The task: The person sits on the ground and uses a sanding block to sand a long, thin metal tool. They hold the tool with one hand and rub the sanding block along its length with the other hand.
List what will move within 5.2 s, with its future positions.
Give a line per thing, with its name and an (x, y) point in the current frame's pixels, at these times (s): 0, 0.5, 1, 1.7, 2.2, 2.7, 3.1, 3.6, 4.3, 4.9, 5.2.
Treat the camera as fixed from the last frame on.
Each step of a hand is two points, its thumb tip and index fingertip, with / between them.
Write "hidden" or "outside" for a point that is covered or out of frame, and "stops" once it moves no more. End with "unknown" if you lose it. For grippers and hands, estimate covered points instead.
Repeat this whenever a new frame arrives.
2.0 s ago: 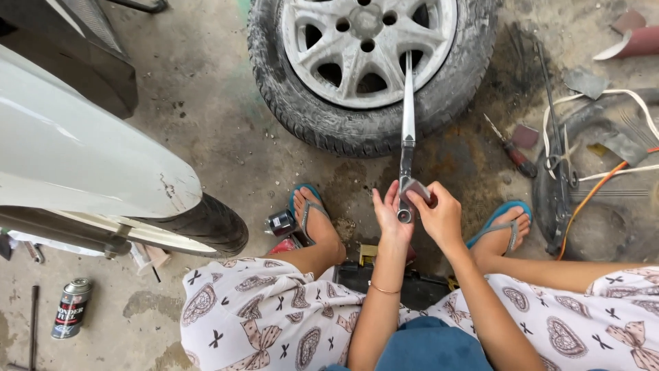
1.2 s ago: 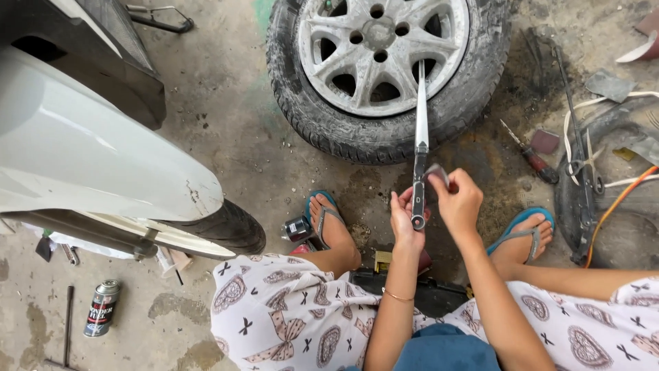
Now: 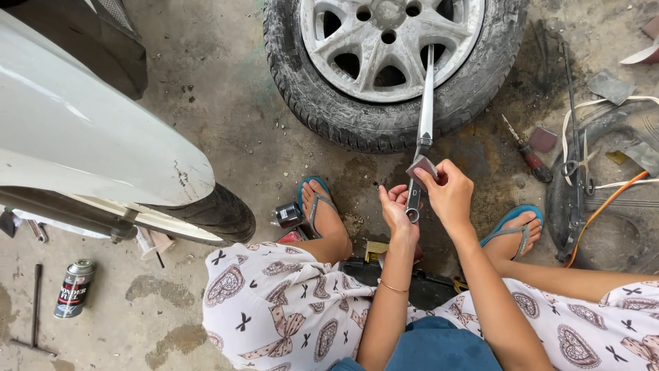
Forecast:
folded maroon sandpaper piece: (422, 170) (420, 187) (417, 192) (422, 187) (409, 179) (420, 191) (416, 178) (419, 193) (420, 185) (422, 192) (427, 191)
left hand: (381, 187)/(403, 189) (380, 189)/(402, 190) (381, 188)/(403, 188) (426, 184)/(419, 176) (420, 177)/(407, 173) (429, 189)/(416, 185) (423, 171)/(411, 172) (431, 191)/(417, 190) (431, 181)/(414, 179) (432, 191)/(415, 191) (436, 189)/(421, 189)
right hand: (417, 170)/(435, 182) (409, 193)/(431, 199) (408, 197)/(430, 204) (429, 197)/(430, 191) (428, 195)/(414, 200) (432, 195)/(418, 198) (432, 199)/(417, 199) (437, 197)/(417, 198) (439, 191)/(414, 197) (442, 191)/(418, 197) (444, 191)/(420, 196)

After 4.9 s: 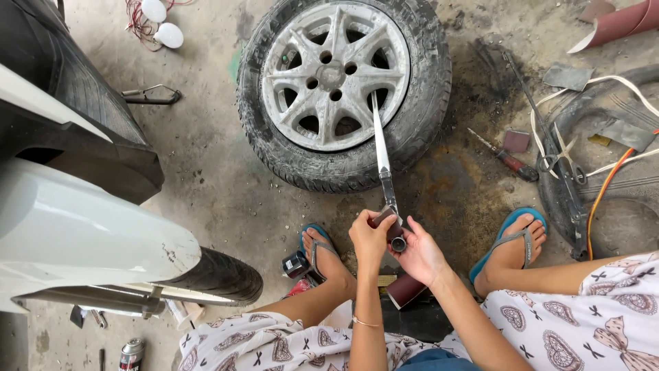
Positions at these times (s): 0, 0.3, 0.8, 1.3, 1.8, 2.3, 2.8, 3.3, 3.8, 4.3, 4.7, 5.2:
folded maroon sandpaper piece: (388, 221) (390, 219) (385, 209) (391, 220) (390, 221) (386, 213) (384, 210) (396, 218) (380, 219) (390, 211) (402, 214) (399, 220)
left hand: (396, 218)/(383, 221) (397, 216)/(385, 219) (392, 204)/(380, 206) (396, 214)/(383, 215) (394, 212)/(381, 215) (390, 208)/(379, 213) (390, 207)/(377, 209) (403, 214)/(389, 213) (388, 215)/(376, 218) (379, 211)/(377, 202) (397, 229)/(390, 215) (395, 225)/(389, 222)
right hand: (408, 216)/(388, 225) (411, 215)/(391, 224) (408, 219)/(392, 229) (411, 218)/(390, 230) (417, 214)/(388, 229) (415, 215)/(388, 231) (415, 214)/(385, 229) (419, 213)/(392, 229) (412, 212)/(407, 206) (400, 221)/(407, 221) (422, 214)/(427, 216) (415, 221)/(422, 224)

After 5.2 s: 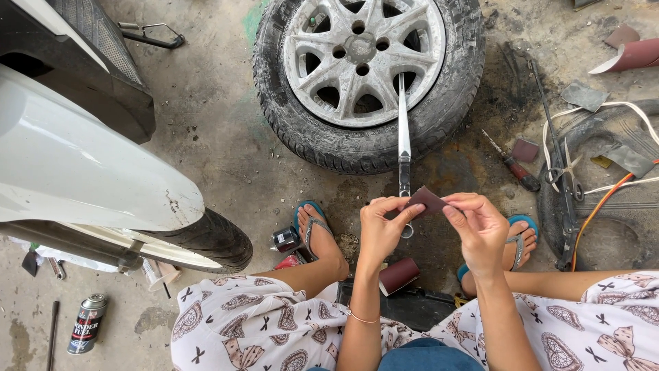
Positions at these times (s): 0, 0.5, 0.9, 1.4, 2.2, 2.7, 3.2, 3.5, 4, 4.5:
folded maroon sandpaper piece: (426, 203) (436, 204) (450, 204) (425, 199) (403, 186) (395, 200) (399, 211) (399, 191) (394, 208) (390, 207)
left hand: (421, 208)/(415, 204) (433, 209)/(428, 207) (439, 210)/(433, 207) (385, 198)/(382, 189) (396, 218)/(400, 207) stops
right hand: (445, 206)/(451, 210) (466, 193)/(439, 175) (459, 202)/(442, 191) (425, 206)/(420, 190) (409, 192)/(407, 189) (398, 207)/(396, 206) (403, 220)/(402, 221) (402, 199)/(400, 199) (400, 217)/(399, 217) (392, 215)/(390, 213)

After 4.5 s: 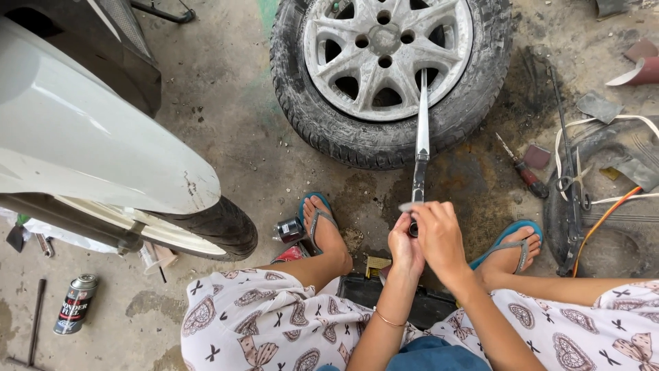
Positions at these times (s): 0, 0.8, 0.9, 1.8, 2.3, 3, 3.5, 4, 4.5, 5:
folded maroon sandpaper piece: (409, 207) (411, 199) (416, 179) (410, 176) (416, 172) (420, 212) (424, 198) (425, 184) (428, 200) (427, 206)
left hand: (408, 218)/(409, 208) (402, 216)/(406, 209) (404, 215)/(408, 206) (408, 212)/(417, 206) (409, 210)/(417, 202) (411, 211)/(418, 203) (410, 211)/(416, 203) (412, 208)/(421, 200) (411, 214)/(417, 205) (419, 214)/(424, 207)
right hand: (411, 216)/(409, 213) (411, 208)/(410, 207) (411, 187)/(410, 185) (408, 182)/(405, 181) (411, 178)/(410, 177) (426, 222)/(418, 218) (426, 205)/(423, 205) (429, 190)/(426, 190) (428, 209)/(424, 207) (433, 213)/(430, 213)

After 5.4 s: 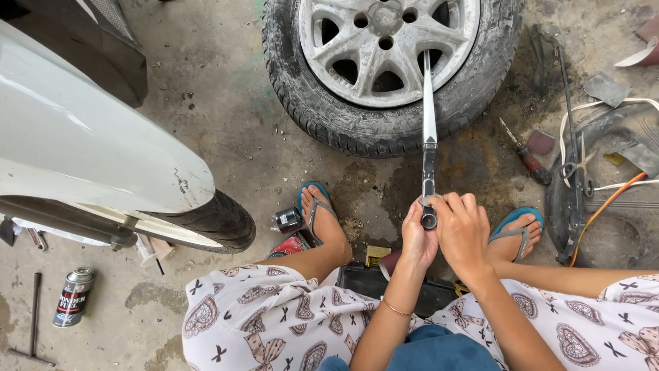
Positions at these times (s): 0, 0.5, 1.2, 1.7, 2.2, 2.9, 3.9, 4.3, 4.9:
folded maroon sandpaper piece: (430, 200) (470, 194) (435, 181) (438, 180) (429, 204) (450, 174) (459, 211) (455, 216) (452, 192)
left hand: (419, 204)/(424, 197) (410, 197)/(409, 187) (427, 215)/(422, 200) (420, 214)/(418, 201) (421, 213)/(417, 200) (414, 207)/(413, 197) (427, 202)/(426, 195) (443, 204)/(427, 189) (431, 210)/(425, 201)
right hand: (436, 210)/(432, 208) (473, 191)/(476, 183) (429, 188)/(431, 190) (436, 187)/(436, 185) (426, 211)/(427, 210) (442, 173)/(445, 173) (456, 199)/(457, 195) (451, 200)/(451, 195) (445, 181)/(444, 176)

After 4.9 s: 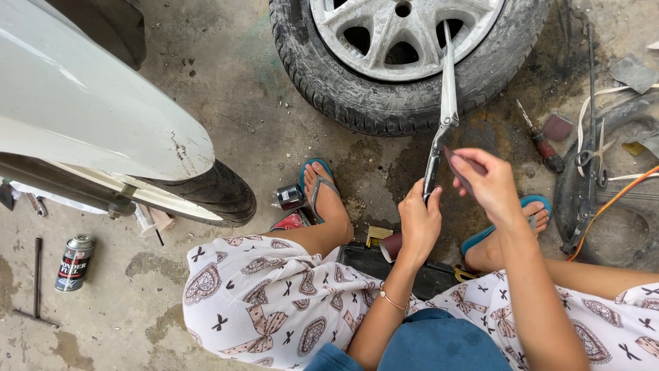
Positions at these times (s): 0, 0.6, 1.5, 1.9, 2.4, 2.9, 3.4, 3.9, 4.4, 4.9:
folded maroon sandpaper piece: (460, 171) (433, 158) (419, 148) (423, 151) (428, 138) (430, 140) (423, 150) (422, 157) (434, 149) (465, 178)
left hand: (437, 189)/(430, 179) (412, 184)/(409, 170) (411, 182)/(408, 174) (411, 183)/(408, 174) (413, 185)/(409, 175) (413, 185)/(408, 175) (413, 185)/(409, 174) (415, 185)/(412, 172) (415, 187)/(414, 174) (391, 172)/(402, 164)
right hand: (453, 159)/(453, 154) (427, 160)/(423, 157) (415, 156)/(413, 157) (414, 160)/(410, 162) (423, 144)/(418, 145) (424, 142)/(420, 144) (418, 158)/(415, 159) (414, 162)/(412, 164) (422, 151)/(420, 150) (463, 164)/(461, 161)

